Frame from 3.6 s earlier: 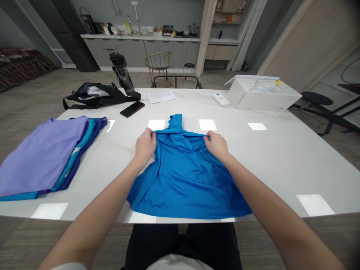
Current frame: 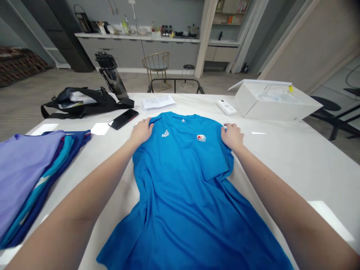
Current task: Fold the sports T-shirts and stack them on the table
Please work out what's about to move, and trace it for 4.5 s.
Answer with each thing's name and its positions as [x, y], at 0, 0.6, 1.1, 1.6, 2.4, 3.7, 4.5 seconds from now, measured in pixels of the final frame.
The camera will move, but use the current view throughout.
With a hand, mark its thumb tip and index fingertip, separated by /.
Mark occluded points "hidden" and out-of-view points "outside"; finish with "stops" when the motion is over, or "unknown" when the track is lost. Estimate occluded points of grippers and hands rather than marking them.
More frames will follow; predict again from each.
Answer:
bright blue sports T-shirt with chest logos: [184, 181] [186, 180] [186, 182] [187, 172] [186, 172] [190, 184] [195, 191]
left hand: [152, 124]/[150, 119] [123, 129]/[124, 129] [142, 126]/[139, 127] [152, 114]/[151, 111] [180, 124]/[178, 118] [146, 262]/[145, 225] [108, 261]/[110, 255]
right hand: [222, 127]/[224, 125] [246, 134]/[248, 136] [239, 129]/[241, 130] [232, 118]/[232, 116] [193, 122]/[195, 118] [250, 248]/[248, 216] [287, 255]/[284, 252]

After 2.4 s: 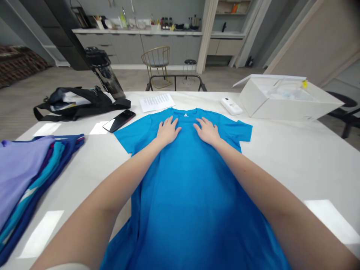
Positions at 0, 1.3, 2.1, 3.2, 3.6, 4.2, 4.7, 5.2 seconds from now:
bright blue sports T-shirt with chest logos: [187, 178] [189, 181] [194, 187] [194, 196] [192, 191] [193, 193] [191, 190] [191, 190]
left hand: [181, 127]/[178, 120] outside/[140, 248] outside outside outside outside/[187, 252] [180, 247]/[179, 212] [168, 200]/[162, 176]
right hand: [194, 124]/[196, 120] outside/[257, 235] outside outside outside outside/[283, 267] [241, 266]/[231, 223] [232, 202]/[233, 180]

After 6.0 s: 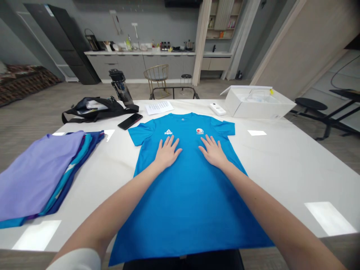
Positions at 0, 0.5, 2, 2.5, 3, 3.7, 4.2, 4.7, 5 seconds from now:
bright blue sports T-shirt with chest logos: [187, 170] [187, 170] [192, 164] [194, 161] [195, 161] [194, 157] [190, 161] [178, 157] [179, 159]
left hand: [181, 149]/[178, 140] [176, 132]/[171, 125] [213, 121]/[213, 118] [214, 117]/[212, 118] [218, 117]/[218, 116] [203, 110]/[210, 117] [199, 123]/[199, 122] [173, 110]/[172, 113] [175, 119]/[173, 115]
right hand: [200, 147]/[201, 138] [194, 131]/[198, 124] [232, 128]/[234, 130] [235, 127]/[236, 130] [236, 124]/[238, 124] [213, 108]/[211, 111] [207, 117]/[207, 117] [193, 112]/[195, 113] [198, 116]/[199, 116]

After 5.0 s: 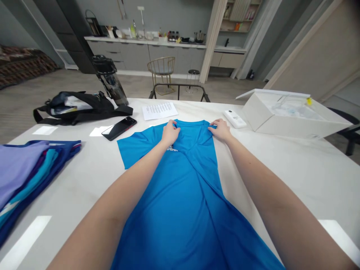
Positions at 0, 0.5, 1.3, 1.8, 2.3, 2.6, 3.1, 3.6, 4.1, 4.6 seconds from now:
bright blue sports T-shirt with chest logos: [180, 191] [175, 191] [179, 211] [172, 214] [174, 219] outside [171, 240] [168, 262] [171, 239] [172, 243]
left hand: [178, 129]/[177, 125] [170, 129]/[169, 122] [188, 180]/[191, 166] [203, 258]/[205, 235] outside/[294, 269] outside outside outside outside outside
right hand: [209, 127]/[209, 126] [202, 120]/[203, 117] [207, 183]/[202, 172] [256, 243]/[254, 224] outside outside outside outside outside outside

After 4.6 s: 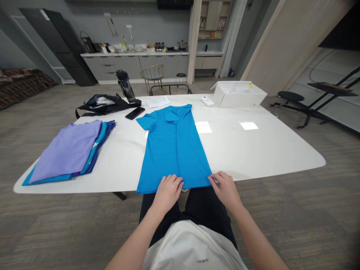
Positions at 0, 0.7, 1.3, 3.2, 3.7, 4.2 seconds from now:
bright blue sports T-shirt with chest logos: [173, 144] [172, 145] [170, 142] [181, 140] [184, 140] [185, 143]
left hand: [182, 184]/[183, 181] [148, 126]/[148, 126] [141, 120]/[137, 120] [171, 98]/[171, 99] [171, 106]/[171, 106] [177, 112]/[176, 112]
right hand: [210, 178]/[209, 180] [175, 133]/[175, 135] [156, 111]/[155, 109] [190, 100]/[191, 101] [185, 114]/[187, 111] [191, 114]/[190, 112]

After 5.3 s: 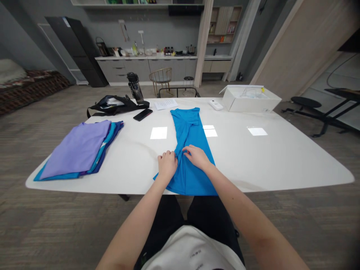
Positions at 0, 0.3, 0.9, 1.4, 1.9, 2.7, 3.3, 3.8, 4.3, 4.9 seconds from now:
bright blue sports T-shirt with chest logos: [190, 146] [191, 145] [192, 148] [194, 149] [195, 152] [195, 153] [195, 148] [194, 146] [192, 131] [190, 131]
left hand: [176, 157]/[176, 157] [175, 164]/[177, 160] [181, 180]/[186, 177] [180, 188]/[185, 182] [180, 196]/[185, 193] [177, 195]/[181, 193] [178, 194]/[182, 192] [179, 190]/[183, 191] [181, 124]/[179, 125] [180, 126]/[178, 126]
right hand: [186, 152]/[182, 150] [184, 156]/[181, 155] [190, 172]/[186, 169] [208, 182]/[202, 176] [212, 189]/[207, 186] [215, 195]/[209, 190] [225, 189]/[218, 187] [222, 184]/[217, 186] [208, 123]/[207, 125] [202, 126]/[204, 128]

